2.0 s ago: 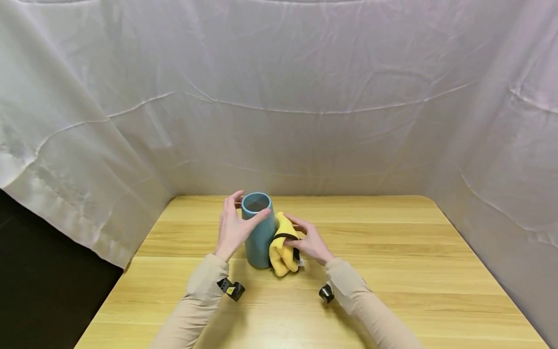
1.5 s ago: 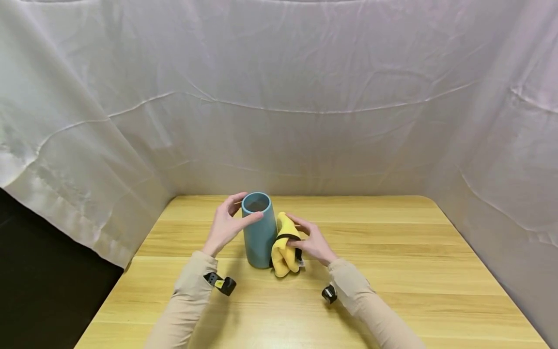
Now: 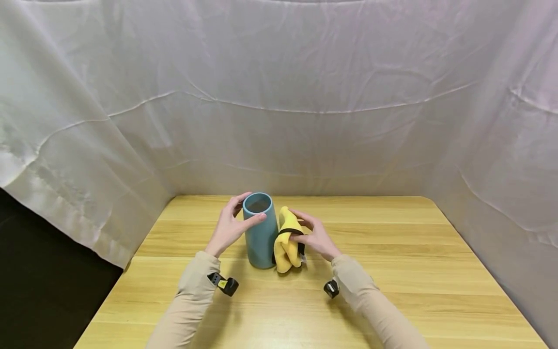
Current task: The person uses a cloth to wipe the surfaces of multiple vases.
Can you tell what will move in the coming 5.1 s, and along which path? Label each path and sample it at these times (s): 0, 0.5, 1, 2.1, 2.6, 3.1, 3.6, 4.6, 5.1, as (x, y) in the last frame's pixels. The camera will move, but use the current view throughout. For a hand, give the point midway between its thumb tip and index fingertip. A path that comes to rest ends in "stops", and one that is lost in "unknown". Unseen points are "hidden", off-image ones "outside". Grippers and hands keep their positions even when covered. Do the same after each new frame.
yellow cloth with black trim: (288, 242) (281, 225) (281, 231) (284, 248) (281, 239) (279, 226) (281, 241) (283, 248) (280, 236)
right hand: (290, 222) (279, 205) (280, 211) (284, 231) (281, 219) (277, 205) (282, 223) (283, 229) (280, 215)

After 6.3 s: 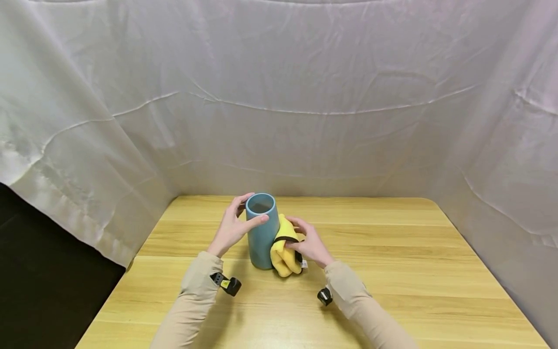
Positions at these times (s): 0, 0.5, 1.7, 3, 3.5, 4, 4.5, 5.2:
yellow cloth with black trim: (285, 249) (285, 249) (285, 249) (284, 249) (285, 249) (283, 235) (279, 228) (283, 250)
right hand: (286, 231) (287, 231) (286, 231) (285, 232) (287, 231) (284, 215) (279, 208) (285, 232)

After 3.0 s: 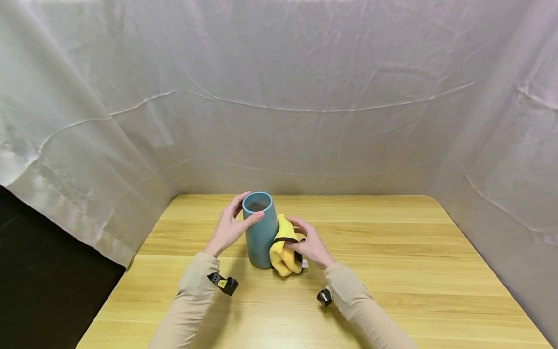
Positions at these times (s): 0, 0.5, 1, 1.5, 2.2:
yellow cloth with black trim: (284, 248) (285, 248) (282, 233) (279, 227) (283, 249)
right hand: (285, 231) (287, 230) (284, 214) (278, 207) (284, 231)

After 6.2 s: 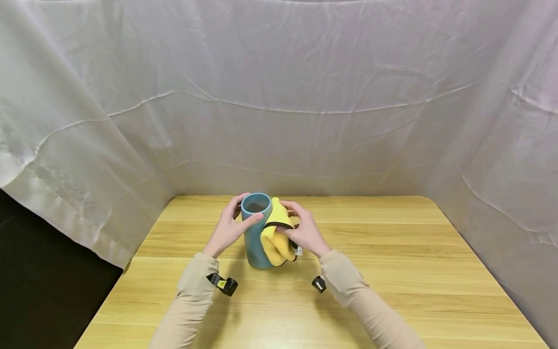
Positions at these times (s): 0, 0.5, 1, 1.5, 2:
yellow cloth with black trim: (277, 235) (280, 248) (282, 250) (297, 244) (347, 238)
right hand: (278, 216) (282, 230) (283, 232) (301, 225) (342, 220)

